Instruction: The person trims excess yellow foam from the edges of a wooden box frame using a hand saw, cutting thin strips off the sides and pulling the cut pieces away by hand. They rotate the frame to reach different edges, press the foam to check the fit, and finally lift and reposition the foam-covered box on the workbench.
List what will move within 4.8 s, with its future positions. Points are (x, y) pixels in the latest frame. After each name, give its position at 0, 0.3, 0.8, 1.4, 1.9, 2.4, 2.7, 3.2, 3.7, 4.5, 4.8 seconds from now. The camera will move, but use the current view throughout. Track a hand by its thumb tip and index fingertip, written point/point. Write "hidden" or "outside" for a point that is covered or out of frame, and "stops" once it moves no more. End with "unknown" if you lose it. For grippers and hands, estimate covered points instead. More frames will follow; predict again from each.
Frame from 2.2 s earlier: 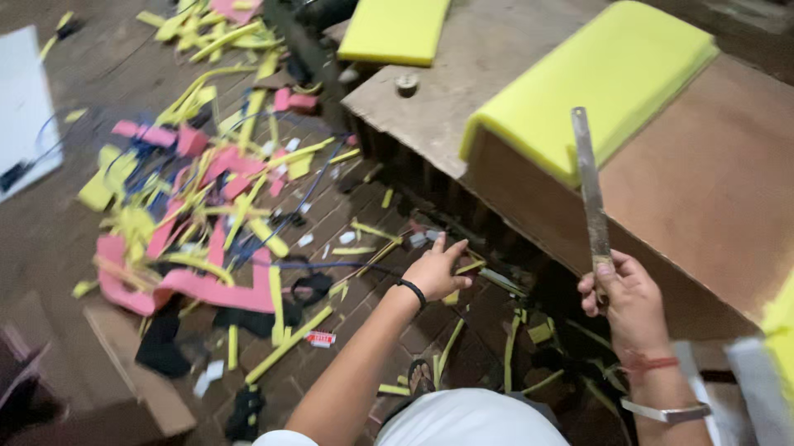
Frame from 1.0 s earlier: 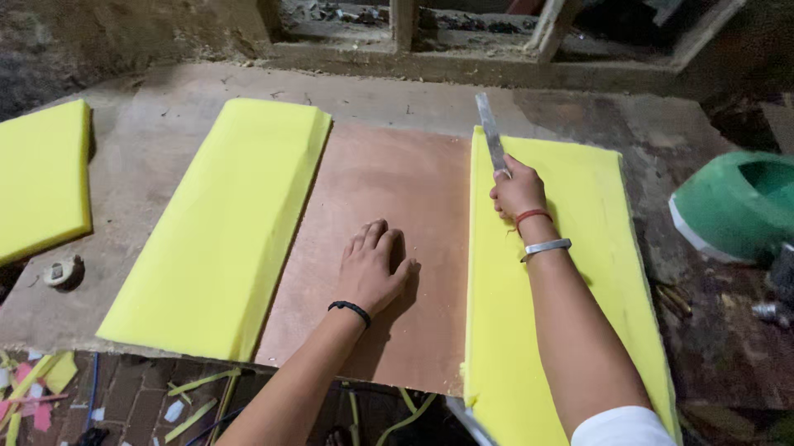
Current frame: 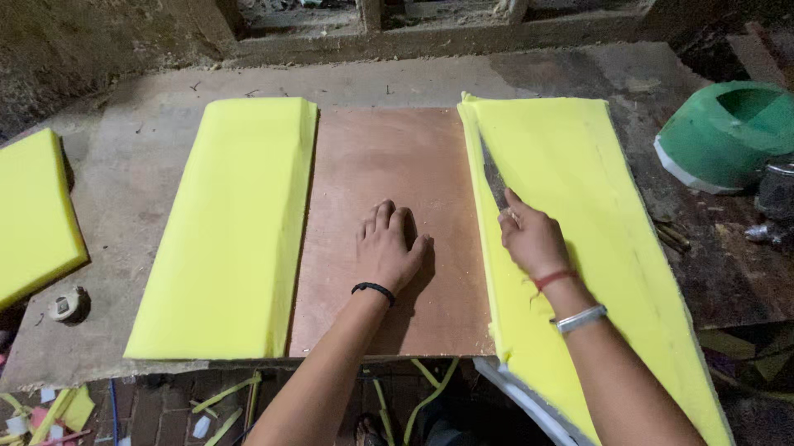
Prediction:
long metal saw blade: (490, 167) (492, 194) (513, 276) (516, 313) (531, 428) (581, 288) (528, 225) (529, 124) (517, 100) (504, 79) (464, 130)
thin yellow foam strip: (481, 223) (481, 223) (481, 223) (481, 223) (474, 228) (425, 299) (340, 382) hidden hidden hidden hidden
left hand: (424, 238)/(401, 209) (424, 235)/(402, 209) (421, 232)/(404, 197) (435, 248)/(435, 231) (501, 312)/(486, 309) (388, 408)/(386, 403) (296, 444)/(289, 440) (375, 337)/(381, 334) (479, 97)/(460, 89) (326, 276)/(333, 258) (135, 354)/(134, 337)
right hand: (499, 200)/(502, 174) (504, 237)/(508, 211) (524, 312)/(527, 277) (534, 392)/(540, 357) outside/(544, 432) (573, 394)/(570, 378) (542, 322)/(539, 306) (532, 189)/(532, 182) (513, 163)/(515, 156) (512, 145)/(514, 130) (467, 166)/(464, 162)

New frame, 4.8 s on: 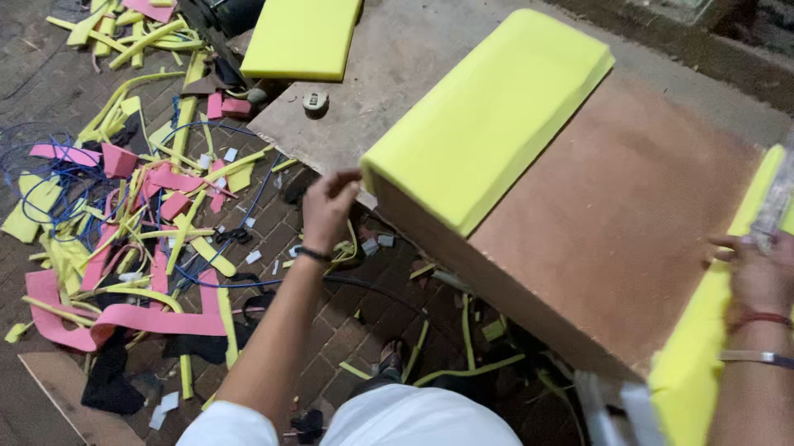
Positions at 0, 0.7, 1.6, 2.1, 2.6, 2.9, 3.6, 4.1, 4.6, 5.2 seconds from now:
long metal saw blade: (774, 201) (635, 251) (516, 306) (475, 351) (479, 336) (439, 343) (449, 310) (416, 322) (416, 306) (408, 289)
foam-covered wooden box frame: (614, 217) (613, 235) (624, 273) (615, 294) stops
bent yellow foam strip: hidden hidden hidden (464, 294) (464, 294) (464, 294) (464, 294) (464, 294) (464, 294) (427, 282)
left hand: (353, 185)/(357, 173) (387, 164)/(390, 164) (393, 284)/(394, 249) (375, 313)/(394, 282) (379, 315)/(401, 286) (375, 317)/(402, 288) (367, 330)/(388, 288) (371, 330)/(392, 290) (342, 311)/(352, 288) (386, 302)/(384, 289)
right hand: (737, 238)/(736, 231) (599, 324)/(593, 314) (484, 385)/(479, 381) (428, 374)/(422, 368) (411, 363)/(405, 358) (392, 364)/(387, 361) (378, 356)/(374, 351) (377, 358)/(376, 356) (385, 360)/(388, 356) (389, 353)/(394, 351)

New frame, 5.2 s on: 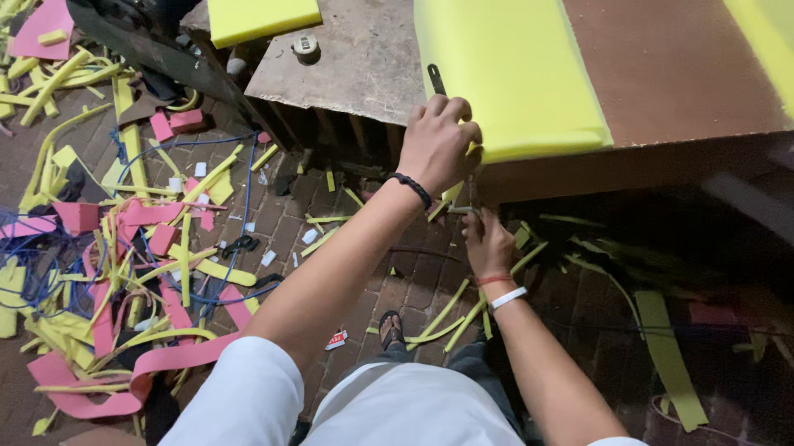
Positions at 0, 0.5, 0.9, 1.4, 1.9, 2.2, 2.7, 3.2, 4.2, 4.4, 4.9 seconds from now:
long metal saw blade: (469, 167) (449, 163) (435, 158) (444, 185) (506, 228) (544, 196) (569, 12) (543, 45) (531, 169) (504, 198) (634, 156)
foam-covered wooden box frame: (664, 81) (664, 81) (664, 81) (664, 81) (664, 81) (664, 81) (664, 81) (669, 78) (584, 137) (558, 140) (536, 86)
bent yellow foam strip: (484, 154) (471, 127) (403, 140) (363, 181) (298, 230) (308, 282) hidden hidden hidden hidden hidden
left hand: (476, 155)/(470, 142) (451, 156)/(444, 146) (419, 165)/(408, 163) (377, 187)/(370, 190) (316, 217)/(284, 199) (335, 193)/(326, 176) (495, 114)/(489, 72) (499, 11)/outside (407, 60)/(377, 64) (388, 92)/(362, 88) (398, 118)/(380, 91)
right hand: (472, 232)/(474, 231) (472, 231)/(473, 231) (470, 228)/(476, 233) (475, 238)/(480, 241) (496, 254)/(508, 248) (502, 227)/(504, 229) (531, 114)/(541, 98) (524, 127)/(544, 119) (510, 254)/(513, 238) (516, 278)/(528, 264) (625, 250)/(640, 240)

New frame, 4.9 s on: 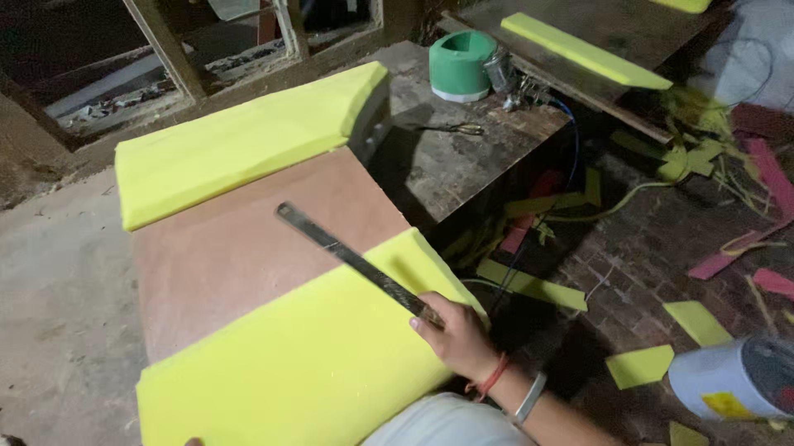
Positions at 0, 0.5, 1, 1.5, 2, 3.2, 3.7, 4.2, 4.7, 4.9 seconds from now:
long metal saw blade: (354, 261) (381, 133) (261, 260) (247, 270) (251, 285) (280, 319) (313, 331) (333, 346) (318, 352) (295, 355)
foam-covered wooden box frame: (267, 248) (288, 178) (316, 177) stops
thin yellow foam strip: hidden hidden (281, 311) (297, 311) (292, 312) (224, 332) (211, 360) (202, 391) (198, 407) (199, 410)
left hand: (171, 392)/(127, 391) (293, 288)/(241, 289) (233, 303)/(240, 304) (250, 270)/(246, 287) (237, 276)/(243, 285) (126, 339)/(138, 347) (99, 384)/(112, 392) (70, 437)/(84, 444) outside outside
right hand: (411, 315)/(412, 296) (410, 166)/(408, 162) (307, 275)/(299, 261) (304, 286)/(302, 272) (310, 300)/(304, 283) (362, 330)/(355, 316) (380, 338)/(377, 327) (374, 349)/(372, 337) (369, 357)/(368, 348) (362, 360)/(362, 353)

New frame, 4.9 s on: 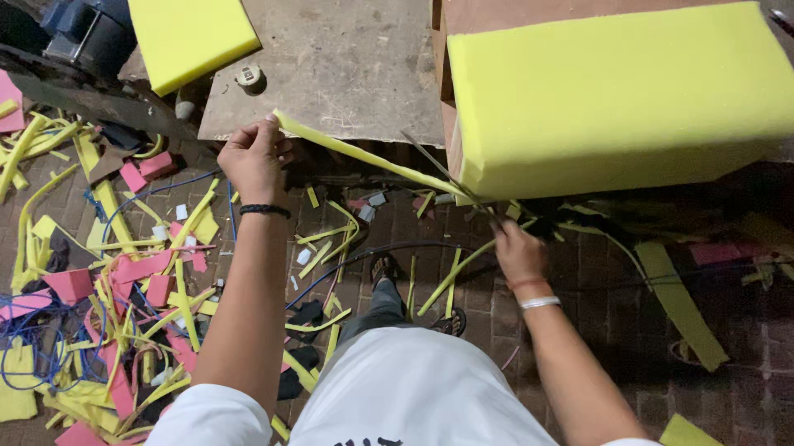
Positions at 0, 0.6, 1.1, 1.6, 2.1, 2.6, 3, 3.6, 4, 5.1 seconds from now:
long metal saw blade: (452, 180) (496, 251) (718, 263) outside outside outside outside outside (137, 41) outside
foam-covered wooden box frame: (602, 31) (602, 31) (602, 31) (543, 18) outside outside outside outside outside outside
small tape measure: (249, 78) (249, 78) (249, 78) (249, 78) (249, 78) (249, 78) (249, 78) (249, 78) (249, 78) (195, 27)
thin yellow foam strip: (370, 159) (336, 177) hidden hidden hidden hidden hidden hidden hidden hidden
left hand: (269, 118)/(272, 129) (238, 141)/(244, 149) (407, 131)/(400, 99) (500, 146)/(502, 103) (425, 138)/(429, 105) (357, 134)/(350, 97) (365, 116)/outside (315, 113)/(256, 38) (254, 126)/(247, 109) (39, 7)/outside
right hand: (499, 230)/(502, 225) (533, 279)/(535, 273) (646, 235)/(641, 234) outside outside outside outside outside (197, 146)/(202, 136) (122, 2)/outside

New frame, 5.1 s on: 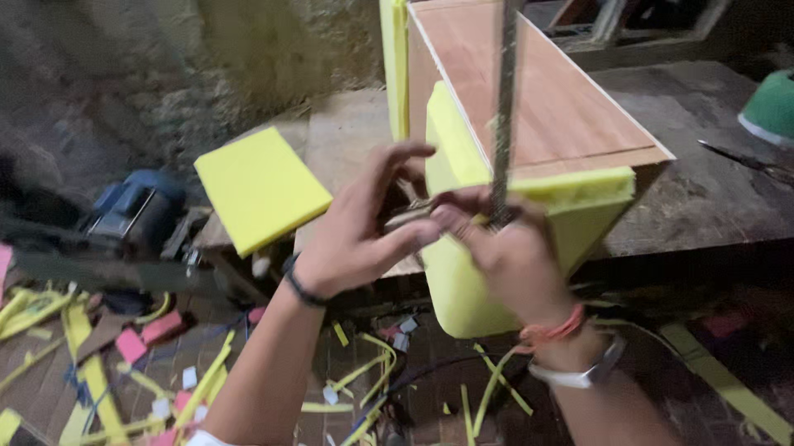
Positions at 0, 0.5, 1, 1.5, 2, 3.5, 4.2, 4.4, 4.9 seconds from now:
long metal saw blade: (505, 111) (699, 51) (687, 23) (685, 39) (580, 154) (535, 156) (502, 222) (496, 244) (496, 287)
small tape measure: (407, 213) (449, 156) (459, 154) (447, 156) (442, 157) (342, 197) (347, 339) (357, 347) (359, 358)
left hand: (437, 225)/(424, 151) (461, 156)/(452, 154) (462, 151)/(462, 153) (457, 159)/(458, 162) (449, 159)/(450, 161) (365, 194)/(355, 192) (364, 343)/(361, 335) (375, 349)/(371, 341) (379, 361)/(374, 353)
right hand: (441, 211)/(441, 201) (638, 113)/(649, 139) (625, 126)/(634, 141) (623, 130)/(618, 141) (563, 257)/(550, 256) (528, 280)/(532, 289) (489, 290)/(500, 299) (486, 304)/(493, 306) (487, 322)/(487, 317)

